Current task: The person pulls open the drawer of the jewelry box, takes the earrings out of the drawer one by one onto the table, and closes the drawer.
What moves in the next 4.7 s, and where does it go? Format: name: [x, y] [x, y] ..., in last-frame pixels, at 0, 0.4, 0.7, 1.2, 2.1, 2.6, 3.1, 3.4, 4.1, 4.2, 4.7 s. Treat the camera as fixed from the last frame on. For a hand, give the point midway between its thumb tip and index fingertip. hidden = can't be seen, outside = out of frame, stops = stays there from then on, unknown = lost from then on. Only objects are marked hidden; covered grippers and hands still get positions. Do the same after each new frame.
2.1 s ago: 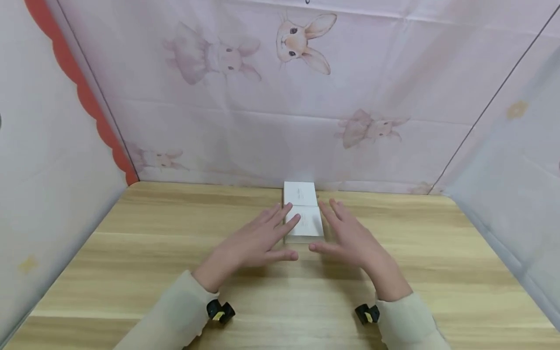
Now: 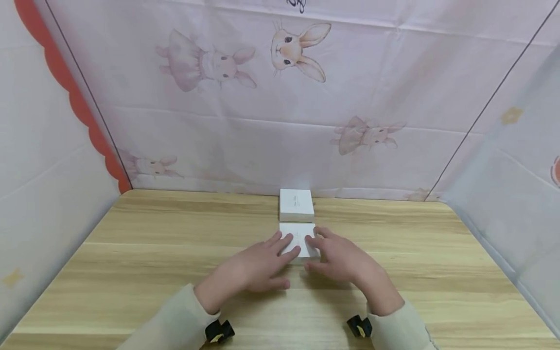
white jewelry box with sliding drawer: [298, 242] [298, 249] [296, 255] [295, 263] [295, 275] stops
left hand: [292, 265] [291, 274] [291, 280] [289, 288] [289, 294] [293, 283] stops
right hand: [302, 251] [301, 258] [301, 264] [300, 271] [297, 283] [314, 272] [315, 276] [312, 277] [310, 281] stops

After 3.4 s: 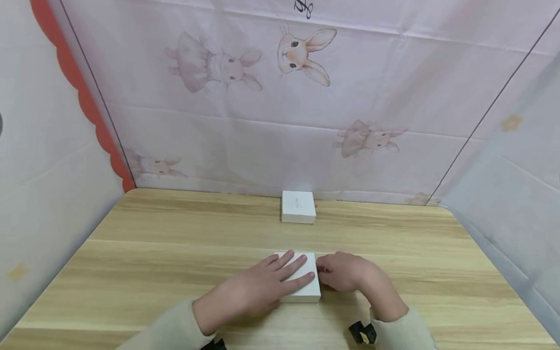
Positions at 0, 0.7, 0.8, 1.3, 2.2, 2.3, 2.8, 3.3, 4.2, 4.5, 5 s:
white jewelry box with sliding drawer: [297, 276] [295, 278] [294, 278] [296, 278] [296, 278] [296, 278] [297, 285] [297, 302] stops
right hand: [314, 277] [313, 281] [312, 282] [315, 283] [320, 285] [320, 285] [323, 291] [321, 306] stops

